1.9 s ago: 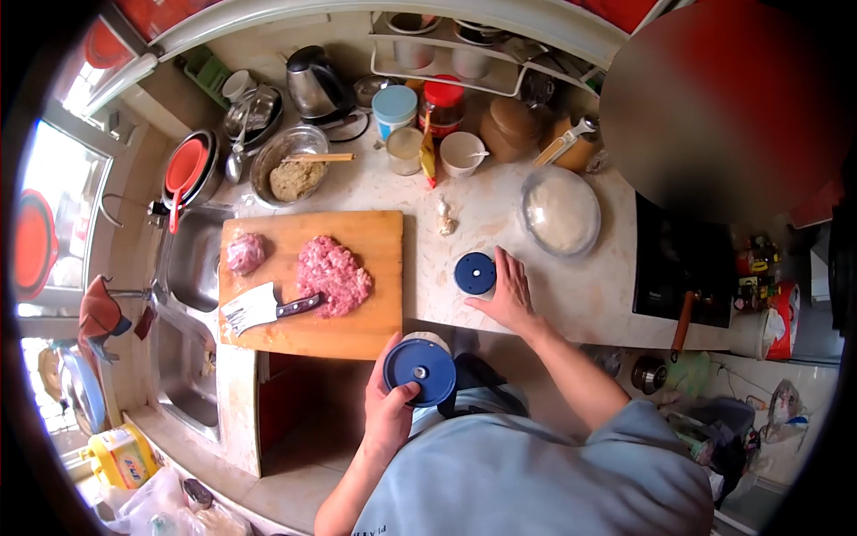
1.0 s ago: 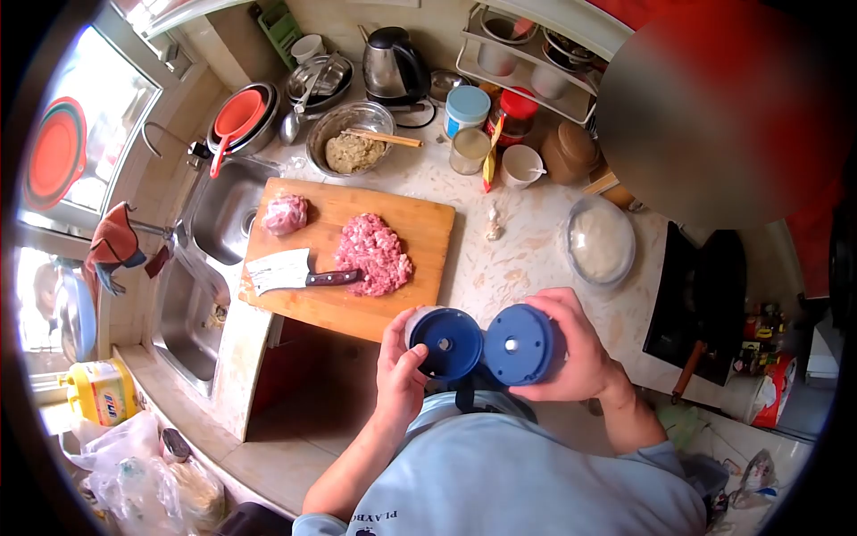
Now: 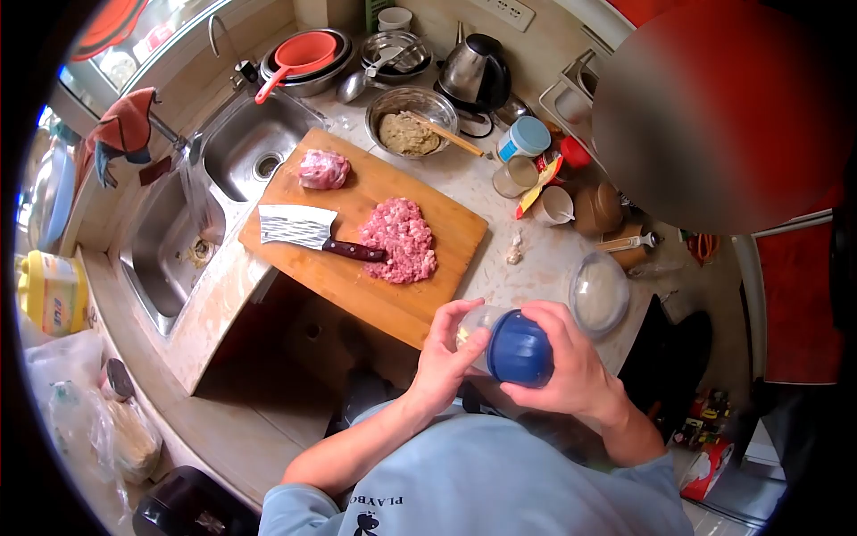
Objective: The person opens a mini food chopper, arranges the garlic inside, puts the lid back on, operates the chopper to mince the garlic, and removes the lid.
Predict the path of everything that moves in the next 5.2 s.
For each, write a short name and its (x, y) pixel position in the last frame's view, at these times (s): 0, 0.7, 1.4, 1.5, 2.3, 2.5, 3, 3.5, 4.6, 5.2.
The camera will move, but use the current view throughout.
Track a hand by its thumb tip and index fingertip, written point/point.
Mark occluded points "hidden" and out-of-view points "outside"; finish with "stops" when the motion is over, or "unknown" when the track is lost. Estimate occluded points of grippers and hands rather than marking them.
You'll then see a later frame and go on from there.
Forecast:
blue chopper motor lid: (521, 350) (559, 324) (571, 331) (571, 331) (605, 301) (652, 290) (655, 282) (564, 287) (592, 289) (608, 295)
clear chopper cup with garlic: (479, 336) (508, 318) (515, 325) (513, 324) (545, 303) (583, 300) (583, 294) (518, 283) (540, 290) (552, 292)
left hand: (482, 328)/(474, 303) (521, 299)/(511, 275) (537, 313)/(532, 284) (535, 311)/(533, 282) (512, 261)/(539, 248) (563, 298)/(554, 237) (575, 359)/(558, 226) (479, 247)/(564, 247) (486, 245)/(568, 258) (493, 245)/(570, 246)
right hand: (508, 386)/(524, 312) (539, 362)/(563, 278) (554, 375)/(567, 278) (550, 378)/(569, 279) (568, 350)/(604, 243) (627, 346)/(642, 226) (624, 339)/(639, 210) (594, 316)/(584, 216) (630, 286)/(603, 226) (656, 294)/(627, 226)

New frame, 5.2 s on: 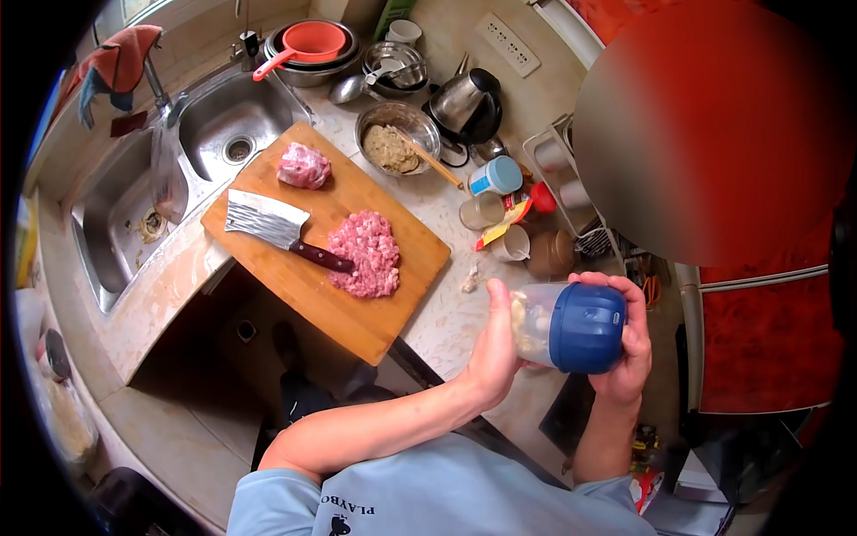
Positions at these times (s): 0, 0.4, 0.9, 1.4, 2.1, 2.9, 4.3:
blue chopper motor lid: (589, 328) (597, 332) (615, 339) (618, 338) (595, 351) (620, 355) (604, 361)
clear chopper cup with garlic: (533, 323) (541, 327) (556, 332) (558, 334) (544, 344) (557, 351) (553, 355)
left hand: (491, 276)/(548, 285) (496, 276)/(551, 285) (497, 284)/(555, 284) (514, 283)/(564, 290) (521, 313)/(540, 312) (528, 315)/(551, 312) (532, 322)/(553, 314)
right hand: (630, 330)/(609, 275) (639, 335)/(617, 278) (659, 341)/(630, 279) (676, 364)/(637, 264) (557, 387)/(606, 308) (594, 403)/(638, 307) (559, 406)/(617, 320)

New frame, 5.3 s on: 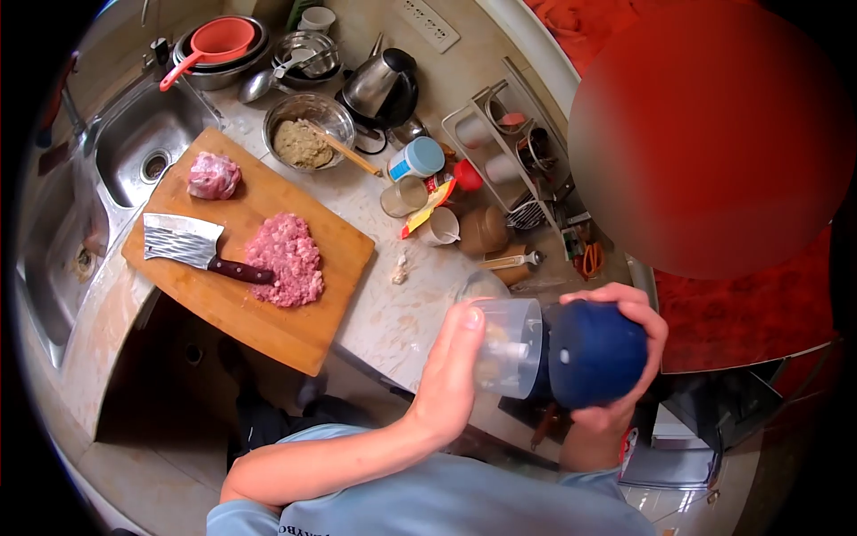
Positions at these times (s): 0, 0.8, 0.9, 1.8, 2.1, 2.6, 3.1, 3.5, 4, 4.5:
blue chopper motor lid: (596, 354) (631, 374) (631, 373) (607, 364) (597, 360) (578, 337) (553, 355) (551, 365) (550, 363) (550, 373)
clear chopper cup with garlic: (508, 347) (559, 373) (559, 373) (538, 366) (534, 354) (513, 320) (490, 343) (488, 352) stops
left hand: (466, 310)/(493, 302) (548, 317)/(553, 334) (549, 317)/(554, 334) (525, 320)/(543, 338) (518, 320)/(533, 311) (540, 312)/(522, 288) (525, 367)/(496, 298) (529, 388)/(496, 299) (527, 385)/(495, 300) (525, 398)/(495, 305)
right hand: (563, 420)/(625, 303) (577, 443)/(659, 339) (578, 440)/(656, 340) (563, 408)/(609, 332) (550, 404)/(598, 326) (542, 376)/(593, 280) (593, 358)/(552, 299) (595, 379)/(565, 309) (599, 379)/(562, 307) (602, 383)/(563, 313)

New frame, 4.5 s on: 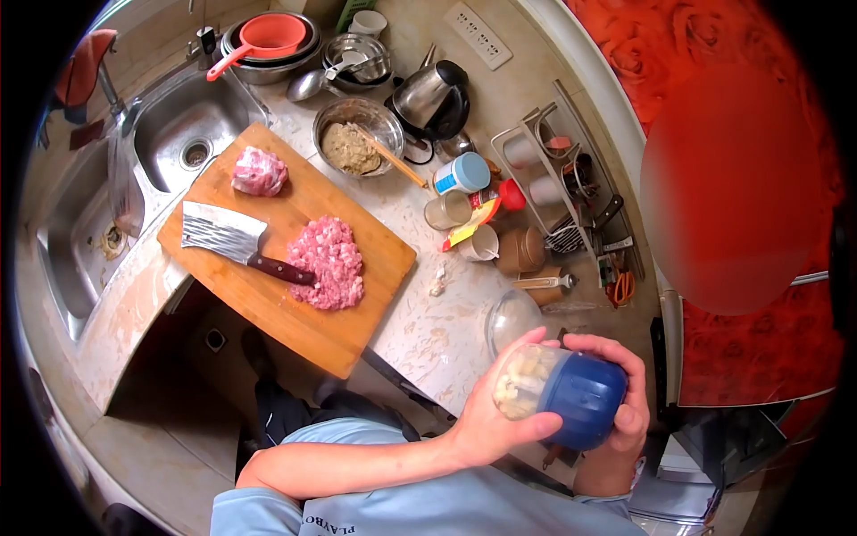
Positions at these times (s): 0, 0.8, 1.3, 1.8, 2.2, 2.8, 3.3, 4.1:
blue chopper motor lid: (584, 401) (585, 373) (685, 277) (760, 276) (743, 256) (751, 292) (764, 318) (715, 288)
clear chopper cup with garlic: (526, 381) (522, 358) (582, 312) (662, 291) (659, 287) (655, 294) (655, 300) (638, 316)
left hand: (560, 422)/(537, 331) (555, 375)/(543, 319) (622, 213)/(617, 202) (755, 224)/(699, 206) (756, 223)/(692, 200) (740, 234)/(688, 212) (738, 241)/(687, 216) (706, 267)/(670, 228)
right hand: (629, 414)/(601, 346) (635, 375)/(594, 309) (729, 264)/(690, 220) (827, 256)/(779, 212) (815, 237)/(773, 171) (823, 286)/(802, 208) (813, 312)/(816, 244) (758, 256)/(735, 244)

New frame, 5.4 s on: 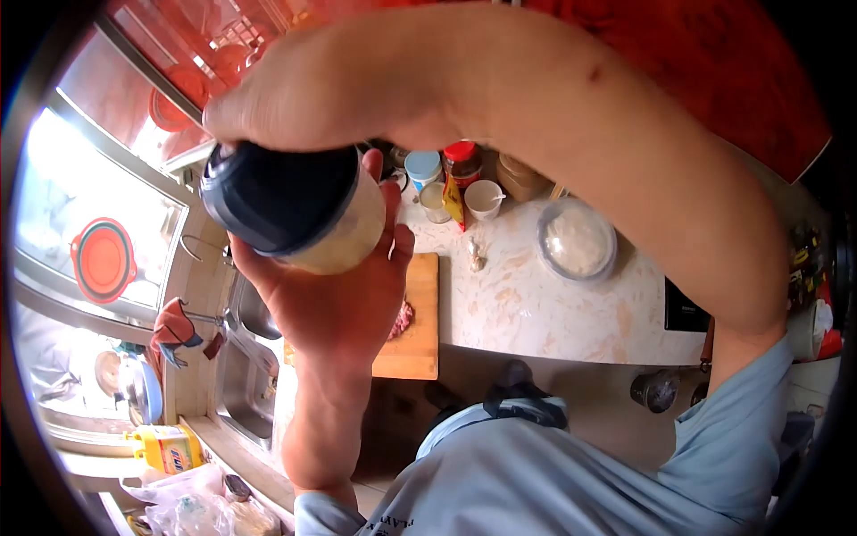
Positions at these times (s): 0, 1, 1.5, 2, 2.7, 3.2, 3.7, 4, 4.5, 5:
blue chopper motor lid: (279, 194) (240, 332) (193, 372) (189, 350) (192, 364) (143, 287) (82, 306) (88, 299) (99, 290) (108, 282)
clear chopper cup with garlic: (343, 236) (259, 338) (241, 369) (240, 346) (238, 357) (164, 322) (123, 310) (126, 312) (142, 304) (148, 301)
left hand: (233, 227)/(336, 153) (227, 353)/(295, 286) (226, 411)/(246, 317) (221, 381)/(244, 293) (220, 394)/(241, 309) (127, 307)/(159, 259) (87, 318)/(110, 261) (88, 320)/(111, 262) (101, 310)/(130, 255) (106, 305)/(137, 249)
right hand: (229, 94)/(262, 127) (230, 322)/(234, 291) (173, 389)/(177, 349) (159, 361)/(172, 318) (167, 378)/(172, 333) (113, 273)/(129, 251) (57, 299)/(75, 304) (58, 281)/(76, 278) (67, 269)/(85, 270) (79, 265)/(95, 266)

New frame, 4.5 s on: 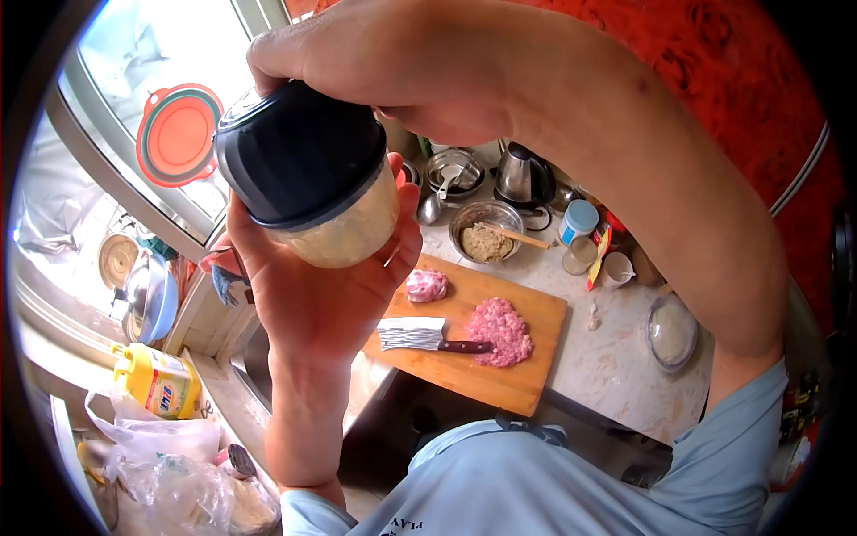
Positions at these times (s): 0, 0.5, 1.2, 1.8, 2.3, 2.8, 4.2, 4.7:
blue chopper motor lid: (300, 153) (332, 154) (357, 159) (382, 170) (415, 168) (462, 226) (512, 313) (545, 309)
clear chopper cup with garlic: (347, 228) (368, 230) (386, 235) (403, 252) (427, 255) (456, 289) (464, 318) (498, 319)
left hand: (235, 192)/(359, 141) (254, 189)/(382, 142) (276, 189)/(404, 149) (296, 198)/(410, 157) (328, 190)/(437, 159) (396, 230)/(471, 204) (464, 325)/(503, 270) (431, 324)/(472, 279)
right hand: (260, 51)/(271, 96) (294, 70)/(297, 106) (325, 82)/(327, 126) (357, 103)/(357, 127) (392, 108)/(370, 120) (459, 179)/(434, 205) (521, 308)/(492, 284) (554, 296)/(522, 276)

